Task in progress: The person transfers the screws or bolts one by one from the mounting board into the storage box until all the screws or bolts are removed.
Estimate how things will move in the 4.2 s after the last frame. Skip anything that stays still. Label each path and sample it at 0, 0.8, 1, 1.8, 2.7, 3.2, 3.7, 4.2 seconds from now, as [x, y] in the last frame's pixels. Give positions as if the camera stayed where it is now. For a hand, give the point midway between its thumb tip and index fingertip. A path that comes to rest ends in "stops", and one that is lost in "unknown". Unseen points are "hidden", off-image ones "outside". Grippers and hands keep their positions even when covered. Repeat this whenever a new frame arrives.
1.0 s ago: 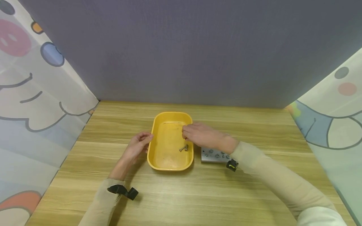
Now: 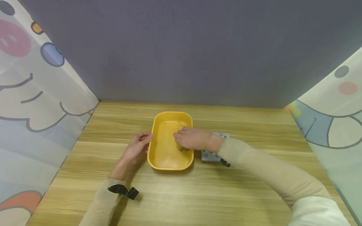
right hand: [180, 143] [180, 146] [180, 147] [182, 151] [195, 149] [199, 152] [201, 156] [202, 157]

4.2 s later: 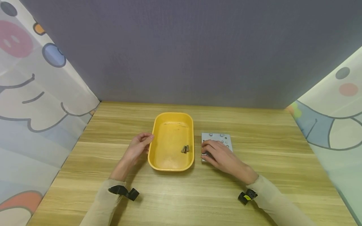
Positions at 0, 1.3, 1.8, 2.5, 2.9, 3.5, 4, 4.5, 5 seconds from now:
right hand: [202, 158] [205, 158] [207, 158] [207, 158] [207, 158] [206, 156] [206, 154] [204, 151] [202, 149]

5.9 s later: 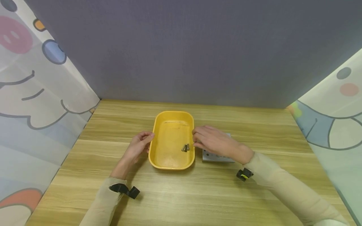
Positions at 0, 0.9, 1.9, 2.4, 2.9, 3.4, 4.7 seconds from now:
right hand: [193, 145] [187, 151] [184, 153] [182, 154] [181, 155] [180, 151] [209, 138]

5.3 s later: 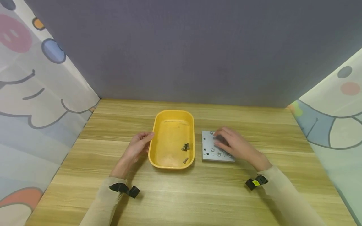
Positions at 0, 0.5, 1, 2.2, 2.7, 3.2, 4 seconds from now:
silver metal bolt: hidden [218, 146] [218, 145] [218, 144] [218, 142] [214, 138] [207, 136]
right hand: [215, 142] [217, 148] [219, 148] [220, 146] [220, 144] [215, 141] [207, 138]

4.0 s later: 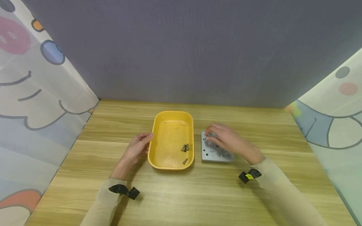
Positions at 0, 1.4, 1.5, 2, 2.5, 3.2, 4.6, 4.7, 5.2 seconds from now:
silver metal bolt: [206, 137] [195, 138] [194, 138] [192, 138] [191, 140] [188, 142] hidden hidden [186, 156]
right hand: [206, 139] [194, 141] [193, 141] [191, 140] [189, 143] [187, 145] [183, 151] stops

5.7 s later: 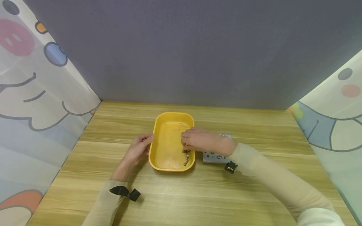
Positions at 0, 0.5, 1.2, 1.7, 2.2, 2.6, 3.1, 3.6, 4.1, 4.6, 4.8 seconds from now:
right hand: [184, 151] [188, 149] [199, 145] [209, 147] [219, 149] [223, 150] [228, 150] stops

